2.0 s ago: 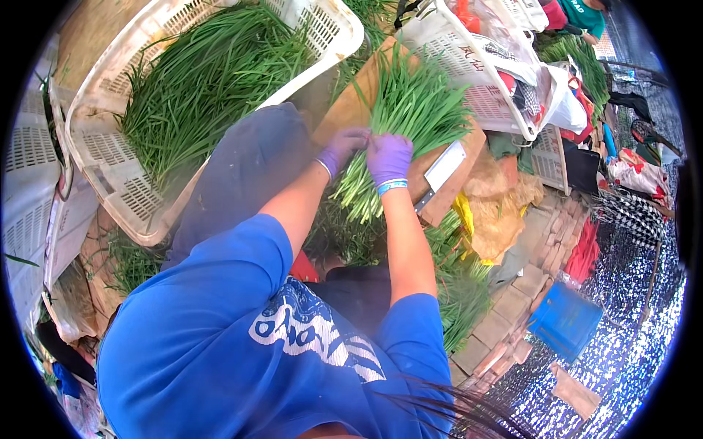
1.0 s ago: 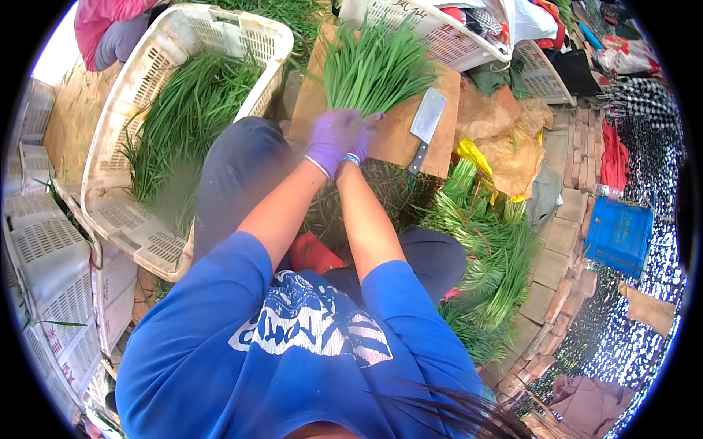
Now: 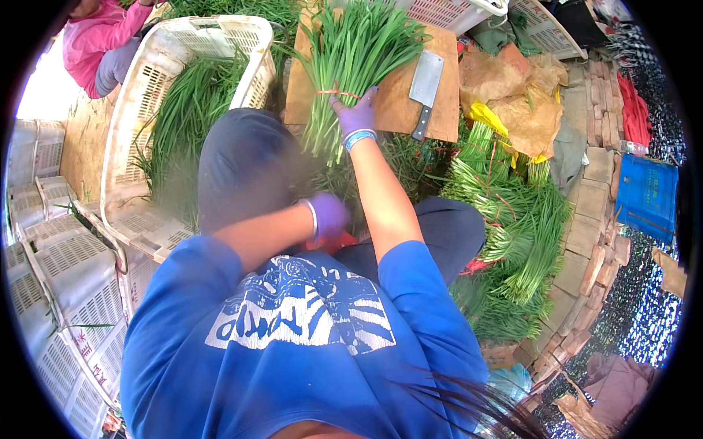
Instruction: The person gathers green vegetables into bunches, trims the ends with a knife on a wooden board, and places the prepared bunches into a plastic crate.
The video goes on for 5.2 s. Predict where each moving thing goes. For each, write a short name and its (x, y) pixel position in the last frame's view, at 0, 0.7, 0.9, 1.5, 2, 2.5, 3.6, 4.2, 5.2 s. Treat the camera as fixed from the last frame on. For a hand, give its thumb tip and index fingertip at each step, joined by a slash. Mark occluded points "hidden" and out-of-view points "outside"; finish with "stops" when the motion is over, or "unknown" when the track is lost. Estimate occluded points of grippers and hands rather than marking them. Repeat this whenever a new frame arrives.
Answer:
bunch of chives tied with red string: (346, 75) (347, 72) (347, 74) (348, 69) (348, 68) (359, 76) outside (399, 55) (380, 89)
left hand: (336, 230)/(331, 227) (335, 146)/(331, 145) (328, 231)/(326, 224) (342, 136)/(337, 135) (332, 149)/(326, 152) (311, 240)/(316, 232) (420, 41)/outside (361, 103)/(362, 94) (348, 135)/(352, 118)
right hand: (333, 100)/(381, 87) (334, 102)/(379, 89) (335, 101)/(380, 88) (335, 102)/(379, 88) (334, 99)/(376, 90) (357, 110)/(390, 107) (417, 24)/(440, 4) (381, 99)/(385, 79) (358, 129)/(365, 110)

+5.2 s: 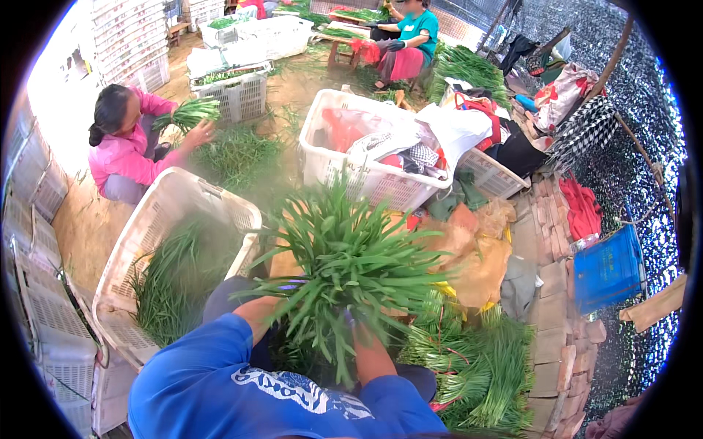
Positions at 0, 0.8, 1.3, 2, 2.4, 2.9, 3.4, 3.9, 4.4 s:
bunch of chives tied with red string: (343, 269) (360, 258) (350, 262) (351, 265) (352, 264) (357, 252) (326, 246) (285, 248) (283, 240)
cleaver with black handle: (374, 293) (374, 293) (374, 293) (374, 293) (374, 293) (374, 293) (374, 293) (397, 268) (407, 277)
left hand: (316, 308)/(319, 293) (308, 294)/(317, 245) (307, 288)/(317, 234) (308, 283)/(315, 251) (308, 285)/(310, 249) (308, 277)/(307, 247) (313, 263)/(322, 266) (329, 267)/(339, 277) (331, 273)/(353, 247)
right hand: (324, 304)/(330, 288) (304, 339)/(306, 328) (335, 292)/(359, 281) (312, 288)/(308, 292) (313, 314)/(310, 318) (310, 317)/(314, 318) (399, 300)/(392, 299) (370, 282)/(374, 287) (367, 303)/(373, 298)

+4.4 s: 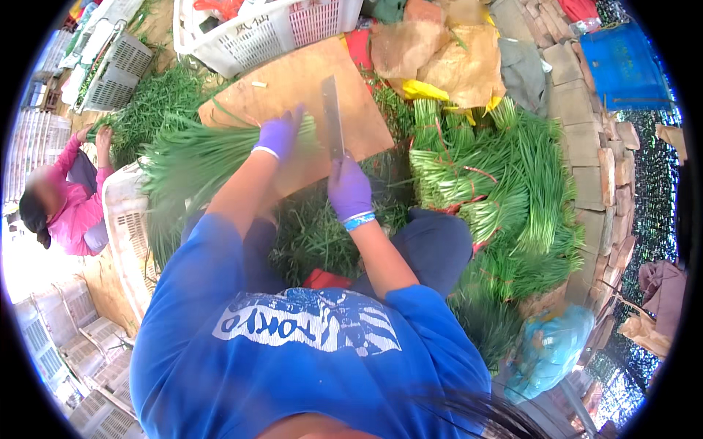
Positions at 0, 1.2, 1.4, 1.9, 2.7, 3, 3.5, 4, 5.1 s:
bunch of chives tied with red string: (225, 151) (220, 153) (222, 148) (216, 165) (227, 161) (221, 177) (225, 164) (353, 269) (488, 334)
cleaver with black handle: (333, 126) (306, 120) (311, 104) (330, 113) stops
left hand: (295, 147)/(300, 106) (296, 150)/(293, 125) (298, 148)/(296, 120) (316, 242)/(330, 213) (285, 178)/(289, 124) (280, 163)/(278, 140) (289, 176)/(283, 139) (309, 297)/(335, 225) (272, 235)/(276, 218)
right hand: (339, 162)/(345, 152) (311, 151)/(314, 150) (315, 138)/(319, 137) (277, 133)/(290, 116) (290, 186)/(298, 189) (282, 170)/(284, 180) (343, 162)/(348, 136) (363, 381)/(429, 309) (509, 349)/(498, 352)

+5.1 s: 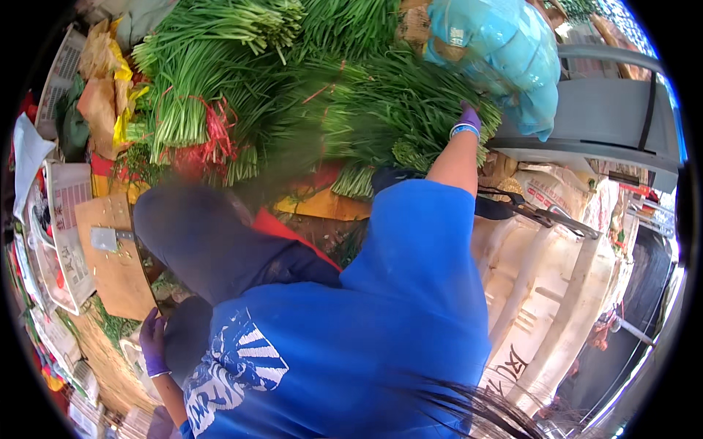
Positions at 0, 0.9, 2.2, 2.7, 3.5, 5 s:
bunch of chives tied with red string: (434, 115) (414, 110) (414, 110) hidden hidden hidden
left hand: (160, 324)/(156, 312) (175, 347)/(170, 337) (191, 339)/(183, 329) (175, 333)/(167, 326) (155, 302)/(151, 295) (172, 301)/(169, 295)
right hand: (466, 99)/(466, 114) (418, 83)/(415, 74) (286, 152)/(275, 147) (249, 184)/(241, 172) (131, 227)/(113, 210) (125, 262)/(127, 267)

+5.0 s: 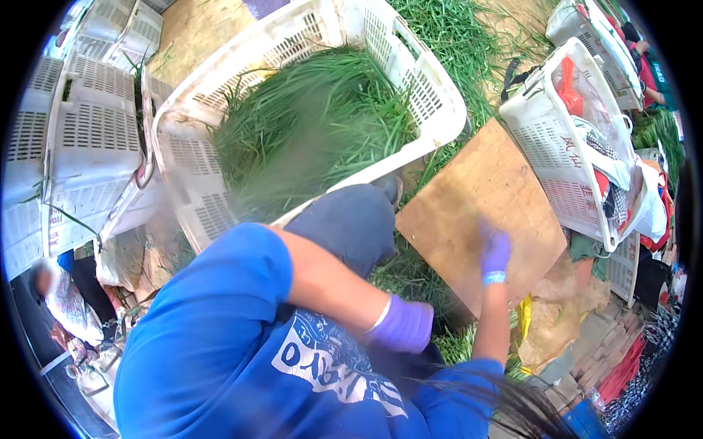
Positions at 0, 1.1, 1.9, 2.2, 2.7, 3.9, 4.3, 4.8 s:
loose bunch of chives: hidden (340, 72) (216, 28) (147, 43) (244, 320) outside outside outside
left hand: (399, 345)/(406, 340) (326, 77)/(332, 39) (212, 45)/(221, 32) (131, 56)/(144, 39) (177, 315)/(190, 251) (406, 388)/(441, 382) (402, 338)/(424, 340) (408, 436)/outside
right hand: (488, 237)/(484, 225) (439, 290)/(457, 278) (445, 306)/(461, 290) (435, 345)/(456, 332) (394, 409)/(390, 355) unknown

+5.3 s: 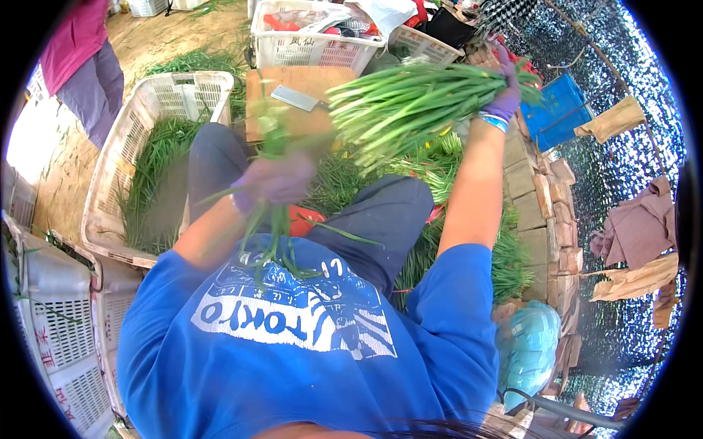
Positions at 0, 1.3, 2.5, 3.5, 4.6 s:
loose bunch of chives: (423, 97) (384, 225) (371, 239) (369, 238) (364, 239)
left hand: (287, 155)/(304, 169) (348, 185)/(354, 186) (330, 187)/(332, 172) (327, 181)/(345, 166) (280, 154)/(297, 126)
right hand: (506, 65)/(502, 50) (449, 244)/(443, 236) (427, 257)/(424, 253) (423, 256)/(420, 252) (422, 262)/(420, 258)

